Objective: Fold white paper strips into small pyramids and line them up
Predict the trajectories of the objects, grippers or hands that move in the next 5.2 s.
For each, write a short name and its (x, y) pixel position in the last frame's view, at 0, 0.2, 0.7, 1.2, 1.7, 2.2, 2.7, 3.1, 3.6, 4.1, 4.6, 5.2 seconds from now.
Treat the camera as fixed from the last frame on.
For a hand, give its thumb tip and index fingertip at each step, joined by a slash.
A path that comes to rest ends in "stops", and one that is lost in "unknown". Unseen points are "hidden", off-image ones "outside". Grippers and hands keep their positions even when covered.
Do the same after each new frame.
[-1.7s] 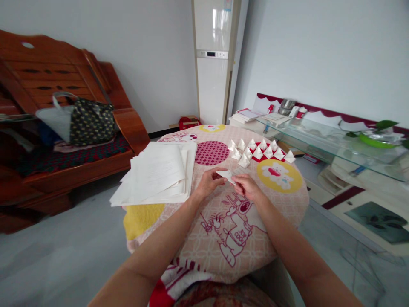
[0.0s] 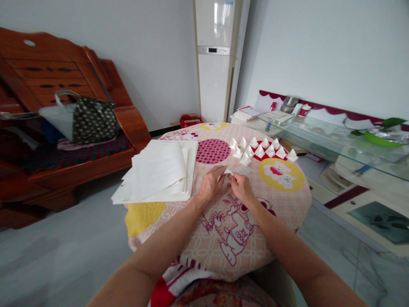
small folded white paper: (228, 171) (230, 172) (225, 176) (225, 179) (226, 181) (227, 182) (225, 178) (225, 178) (226, 176) (225, 176) (224, 177) (223, 181)
left hand: (223, 176)/(228, 168) (223, 178)/(231, 170) (223, 168)/(223, 172) (226, 171)/(222, 177) (225, 172)/(222, 179) (229, 175)/(224, 180) (226, 173)/(219, 179) (226, 172)/(220, 179) (227, 173)/(220, 183) (224, 170)/(218, 181) (221, 167)/(216, 180) (225, 172)/(218, 181)

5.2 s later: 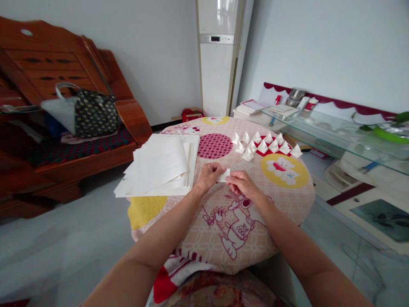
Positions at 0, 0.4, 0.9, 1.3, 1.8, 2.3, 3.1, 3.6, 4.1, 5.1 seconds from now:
small folded white paper: (224, 176) (224, 178) (224, 175) (224, 178) (227, 184) stops
left hand: (227, 167)/(219, 176) (229, 170)/(221, 178) (225, 163)/(218, 176) (226, 170)/(222, 176) (226, 177)/(228, 177) (222, 188)/(226, 183) (221, 181)/(222, 184) (220, 181)/(220, 183) stops
right hand: (226, 179)/(229, 186) (225, 181)/(230, 188) (227, 178)/(228, 185) (228, 177)/(231, 185) (230, 181)/(230, 182) (233, 188)/(228, 184) (232, 182)/(233, 187) stops

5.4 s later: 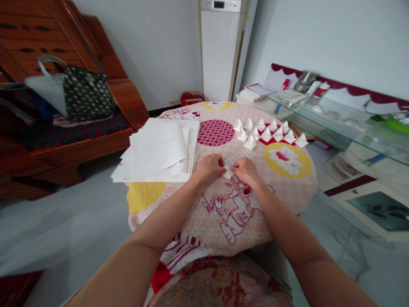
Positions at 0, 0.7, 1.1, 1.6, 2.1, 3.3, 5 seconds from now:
left hand: (222, 170)/(222, 167) (222, 170)/(227, 172) (222, 170)/(229, 167) (226, 168)/(228, 164) (229, 163)/(224, 167) (232, 163)/(229, 165) (221, 174)/(223, 176)
right hand: (232, 169)/(232, 171) (233, 171)/(233, 173) (237, 171)/(236, 171) (230, 170)/(236, 175) (227, 168)/(232, 175) (230, 166)/(234, 173) (230, 177)/(232, 180)

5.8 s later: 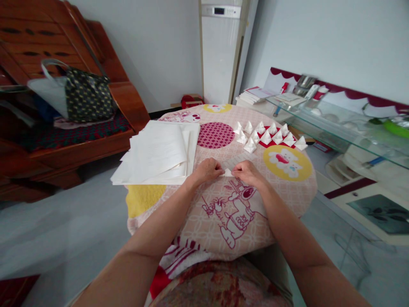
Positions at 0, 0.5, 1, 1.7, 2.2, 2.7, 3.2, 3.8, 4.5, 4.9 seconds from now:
left hand: (221, 171)/(219, 175) (221, 174)/(219, 176) (220, 174)/(219, 176) (219, 174)/(218, 176) (219, 173)/(218, 175) (219, 173)/(218, 174) (223, 173)/(227, 173) (223, 174)/(227, 175) (222, 175)/(226, 170) (225, 174)/(227, 169)

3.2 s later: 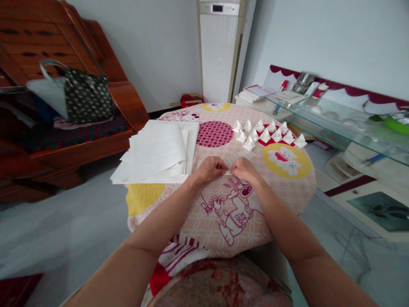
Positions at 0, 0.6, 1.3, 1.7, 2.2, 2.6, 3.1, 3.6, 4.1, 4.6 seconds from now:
small folded white paper: (228, 172) (228, 173) (228, 171) (228, 169) (229, 166) (229, 167) (230, 164) stops
left hand: (222, 172)/(227, 171) (222, 173)/(226, 173) (221, 173)/(225, 169) (224, 172)/(226, 168) (227, 172)/(222, 174) (226, 173)/(223, 174) (228, 168)/(223, 171) (229, 168)/(221, 172) (231, 167)/(223, 172) (227, 166)/(221, 170)
right hand: (234, 172)/(233, 176) (232, 174)/(233, 175) (232, 170)/(232, 173) (229, 173)/(233, 175) (229, 169)/(234, 174) (229, 169)/(235, 174) (232, 165)/(238, 171) stops

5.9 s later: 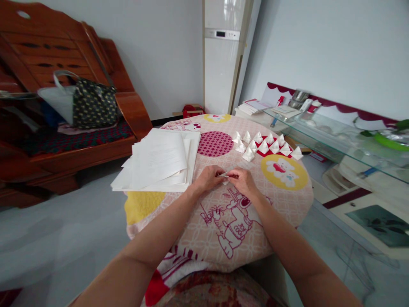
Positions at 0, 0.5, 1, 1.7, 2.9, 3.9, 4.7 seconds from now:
left hand: (226, 179)/(224, 179) (224, 177)/(225, 176) (220, 175)/(222, 176) (218, 174)/(221, 175) (216, 175)/(219, 174) (218, 173)/(220, 173) (215, 177)/(222, 173)

